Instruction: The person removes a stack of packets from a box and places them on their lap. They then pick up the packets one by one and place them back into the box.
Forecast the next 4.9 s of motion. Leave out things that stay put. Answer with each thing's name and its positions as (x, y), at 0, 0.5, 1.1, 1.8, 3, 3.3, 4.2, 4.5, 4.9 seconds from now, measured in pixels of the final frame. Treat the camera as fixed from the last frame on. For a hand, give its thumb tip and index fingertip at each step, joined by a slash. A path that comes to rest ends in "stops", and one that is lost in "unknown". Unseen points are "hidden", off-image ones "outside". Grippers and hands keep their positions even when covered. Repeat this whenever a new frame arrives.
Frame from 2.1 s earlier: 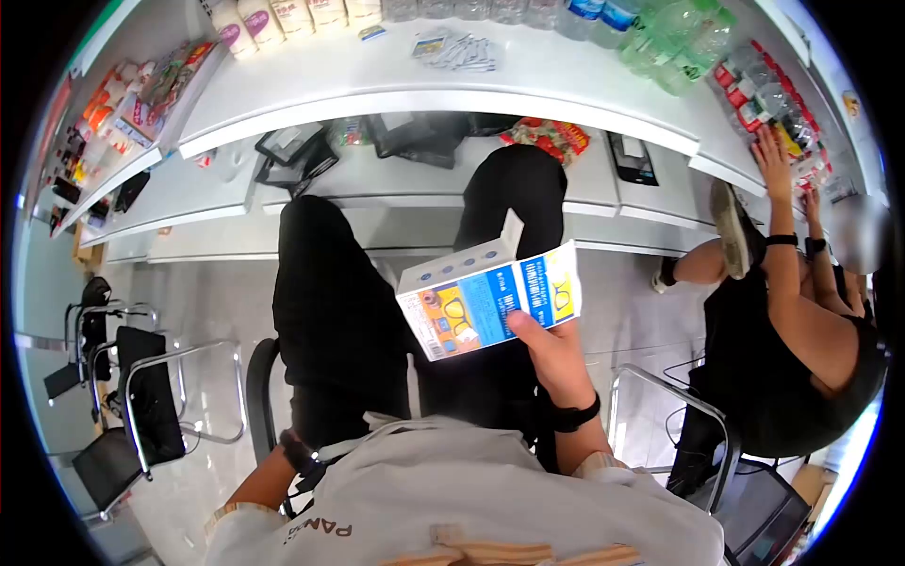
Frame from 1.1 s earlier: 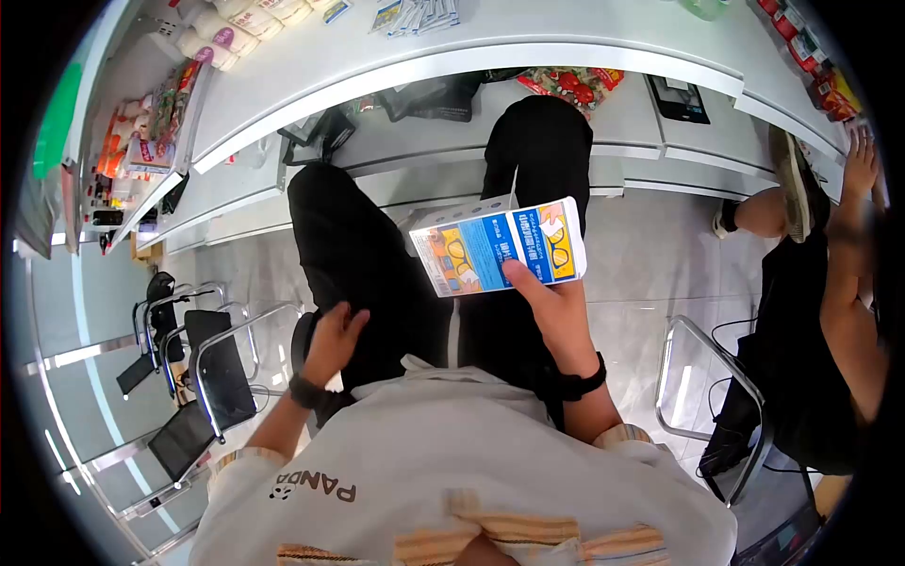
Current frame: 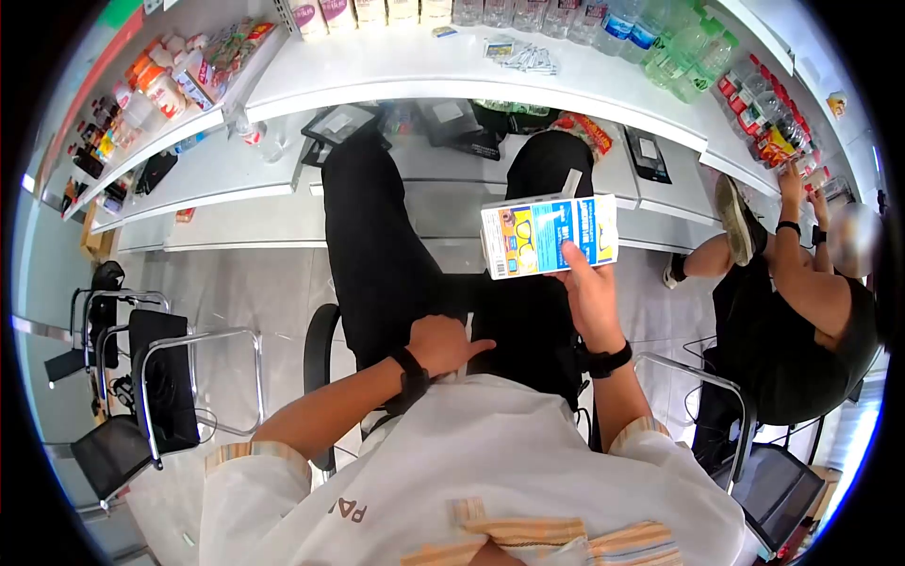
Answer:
blue and white lens wipe box: (549, 236) (554, 235) (551, 239) (552, 241) (465, 239) (424, 292) (454, 340) (426, 315) (424, 317)
left hand: (488, 343)/(447, 346) (472, 309)/(447, 322) (482, 332)/(457, 342) (483, 336)/(449, 350) (407, 231)/(450, 214) (381, 228)/(447, 226) (397, 286)/(441, 290) (367, 270)/(415, 264) (366, 278)/(409, 271)
right hand: (565, 240)/(563, 224) (570, 242)/(568, 224) (565, 249)/(565, 230) (565, 249)/(566, 231) (473, 276)/(490, 210) (465, 317)/(453, 278) (528, 271)/(517, 265) (542, 162)/(548, 154) (504, 54)/(544, 38)

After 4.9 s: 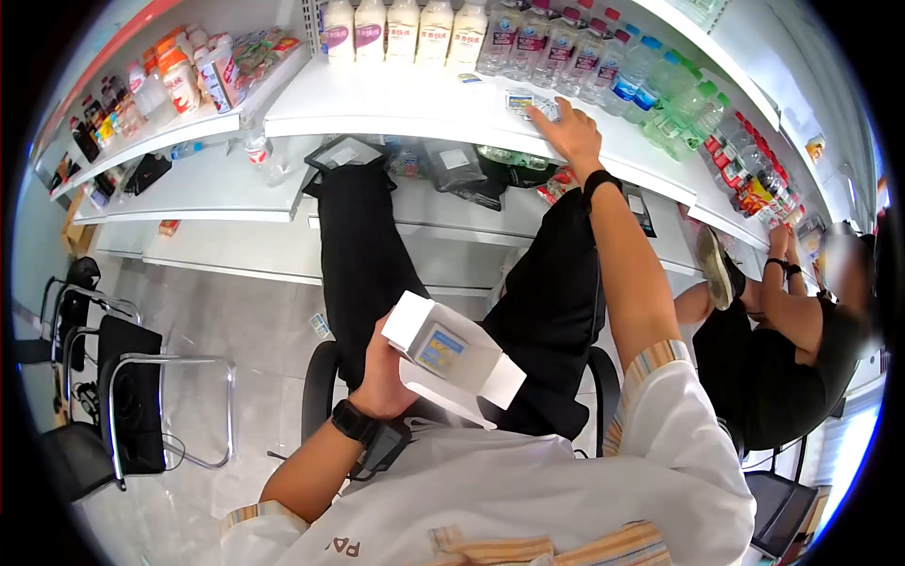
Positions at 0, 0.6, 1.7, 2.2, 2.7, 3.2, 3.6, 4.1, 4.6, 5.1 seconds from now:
blue and white lens wipe box: (448, 357) (466, 360) (449, 358) (450, 360) (451, 362) (451, 364) (402, 351) (413, 361) (381, 344) (389, 347)
stack of wipe packets: (532, 105) hidden (534, 107) (540, 108) (574, 105) (584, 116) (515, 415) (505, 432) (501, 407) (526, 407)
left hand: (389, 314)/(434, 309) (402, 311)/(452, 316) (384, 313)/(432, 310) (390, 310)/(437, 310) (392, 310)/(439, 311) (389, 314)/(438, 312) (357, 313)/(415, 300) (362, 321)/(414, 304) (343, 310)/(393, 294) (348, 317)/(397, 299)
right hand: (527, 107)/(560, 95) (500, 91)/(519, 79) (509, 105)/(541, 104) (518, 104)/(536, 102) (567, 103)/(561, 86) (577, 109)/(582, 99) (519, 421)/(507, 392) (515, 444)/(497, 415) (511, 416)/(502, 377) (565, 360)/(563, 339)

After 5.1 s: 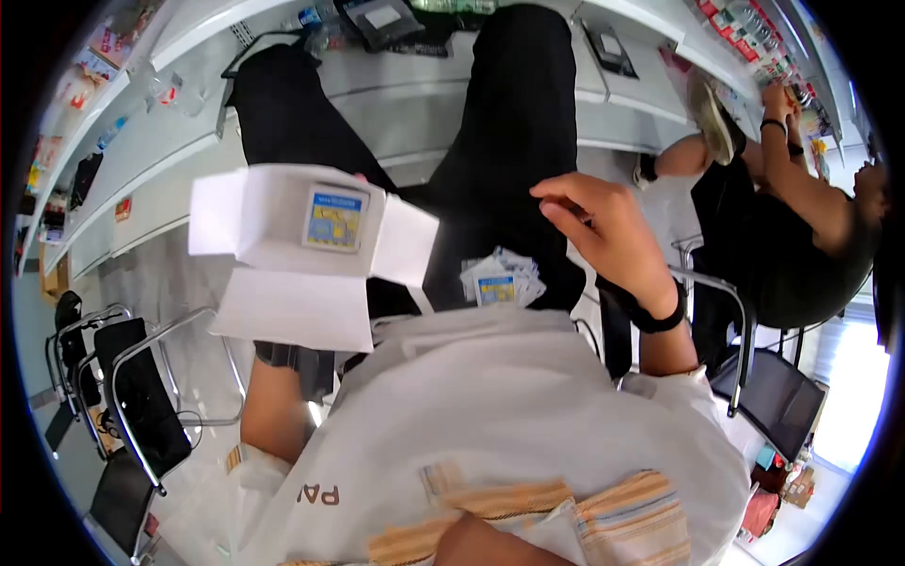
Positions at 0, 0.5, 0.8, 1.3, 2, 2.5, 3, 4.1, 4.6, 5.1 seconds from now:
blue and white lens wipe box: (308, 238) (335, 230) (327, 230) (347, 239) (374, 263) (393, 271) (374, 288) (387, 276) (397, 293) (405, 295)
blue and yellow wipe packet: outside outside outside outside (548, 164) (493, 213) (515, 219) (525, 159) (434, 298) (401, 271)
left hand: (251, 218)/(303, 175) (265, 223)/(322, 177) (262, 214)/(321, 172) (259, 211)/(325, 173) (294, 200)/(369, 182) (311, 201)/(379, 196) (287, 206)/(357, 195) (297, 214)/(366, 193) (301, 214)/(374, 192) (315, 214)/(389, 197)
right hand: (547, 211)/(540, 184) outside outside outside (569, 152)/(550, 128) (504, 221)/(512, 201) (536, 217)/(501, 169) (543, 164)/(536, 151) (484, 271)/(481, 254) (472, 285)/(461, 265)

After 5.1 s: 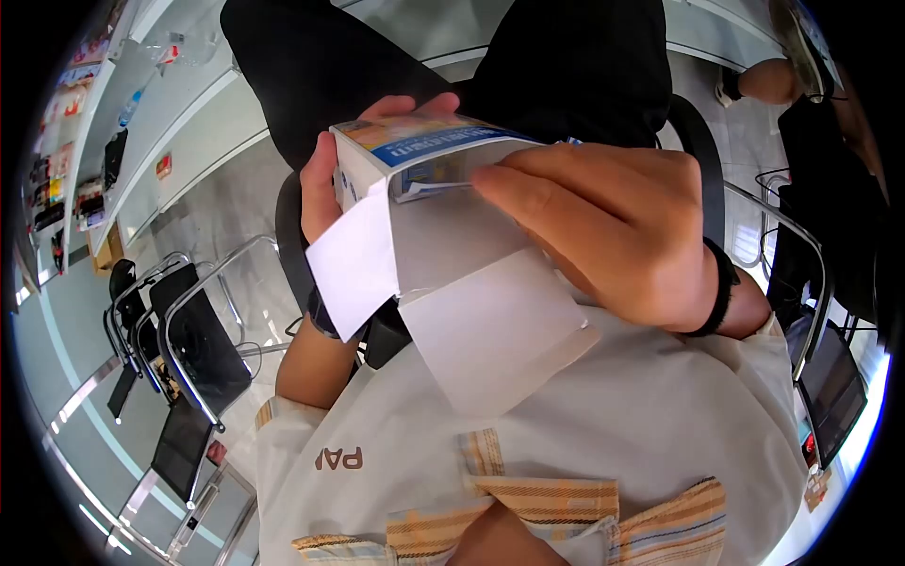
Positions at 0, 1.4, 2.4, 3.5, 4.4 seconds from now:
blue and white lens wipe box: (438, 219) (456, 258) (435, 233) outside (388, 145)
blue and yellow wipe packet: (436, 185) (437, 209) hidden hidden (378, 139)
left hand: (309, 130)/(406, 92) (393, 222)/(404, 137) (444, 229)/(436, 144) (357, 54)/(359, 0) (363, 179)/(318, 114)
right hand: (528, 208)/(507, 180) (688, 406)/(654, 254) (541, 288)/(506, 271) (423, 255)/(402, 206) (571, 191)/(571, 157)

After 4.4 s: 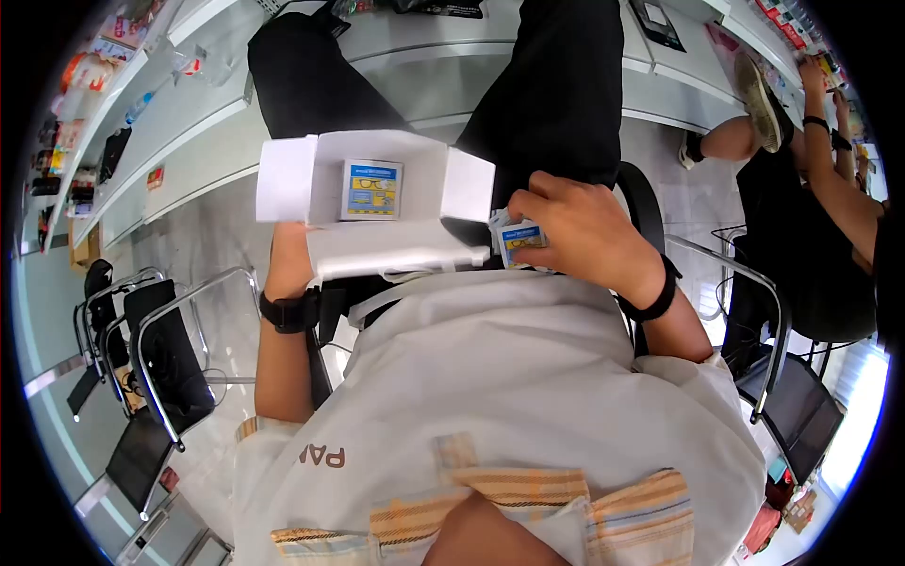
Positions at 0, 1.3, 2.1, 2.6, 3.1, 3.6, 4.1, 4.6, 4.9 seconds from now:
blue and white lens wipe box: (379, 195) (366, 173) (382, 176) (403, 179) (403, 195) (407, 203) (408, 208) (410, 214) (412, 216)
blue and yellow wipe packet: (372, 190) (359, 166) (368, 166) (383, 177) (394, 180) hidden hidden hidden hidden
blue and yellow wipe packet: (523, 242) (518, 162) (557, 108) (503, 76) (446, 165) (422, 190) (419, 188) (410, 184) (406, 181)
left hand: (356, 222)/(323, 159) (338, 213)/(341, 190) (354, 208)/(330, 160) (377, 203)/(345, 149) (379, 210)/(358, 150) (390, 212)/(372, 153) (394, 206)/(375, 155) (402, 207)/(385, 156) (405, 212)/(388, 157)
right hand: (527, 244)/(529, 216) (524, 150)/(530, 149) (565, 99)/(569, 94) (521, 71)/(504, 60) (480, 151)/(470, 142) (464, 172)/(450, 163) (466, 185)/(448, 170) (457, 229)/(441, 216) (454, 229)/(431, 217)

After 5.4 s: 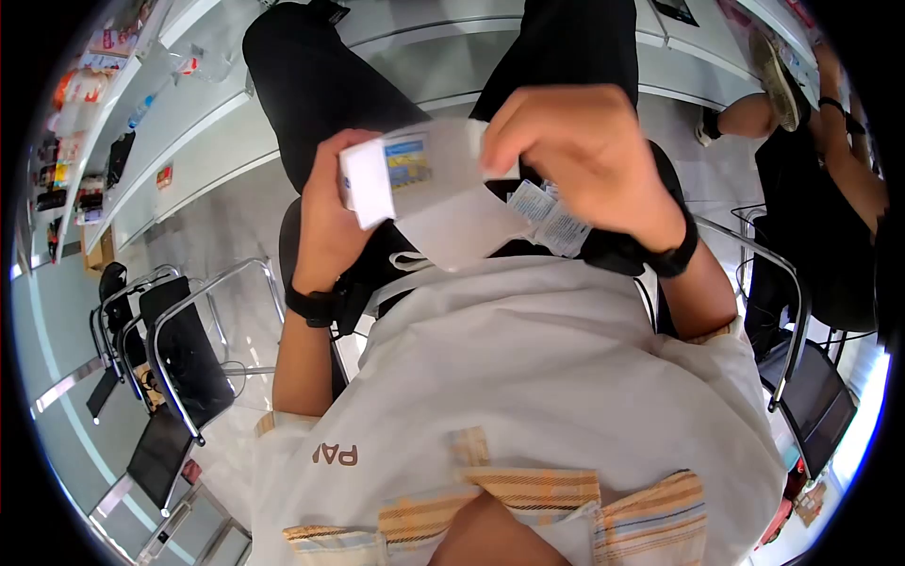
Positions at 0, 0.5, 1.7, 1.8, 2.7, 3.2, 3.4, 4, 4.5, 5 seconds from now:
blue and white lens wipe box: (427, 178) (420, 166) (418, 168) (419, 167) (411, 161) (417, 160) (414, 160) (417, 161) (415, 162) (408, 143)
blue and yellow wipe packet: (407, 161) (399, 157) (396, 159) (397, 160) (390, 155) (395, 154) (392, 156) (395, 156) (393, 158) (387, 142)
blue and yellow wipe packet: (563, 231) (563, 231) (563, 231) (563, 231) (564, 231) (570, 233) (560, 214) (555, 183) (565, 130) (587, 38)
left hand: (397, 188)/(364, 133) (383, 192)/(350, 130) (384, 194)/(349, 130) (385, 192)/(349, 129) (378, 193)/(342, 134) (382, 192)/(347, 131) (380, 191)/(346, 133) (383, 193)/(348, 134) (381, 192)/(348, 136) (381, 172)/(347, 118)
right hand: (541, 139)/(507, 155) (602, 49)/(592, 44) (559, 70)/(549, 68) (558, 85)/(548, 81) (568, 214)/(563, 201) (592, 226)/(596, 218) (592, 199)/(598, 188) (597, 162)/(597, 150) (599, 138)/(602, 108) (616, 36)/(597, 11)

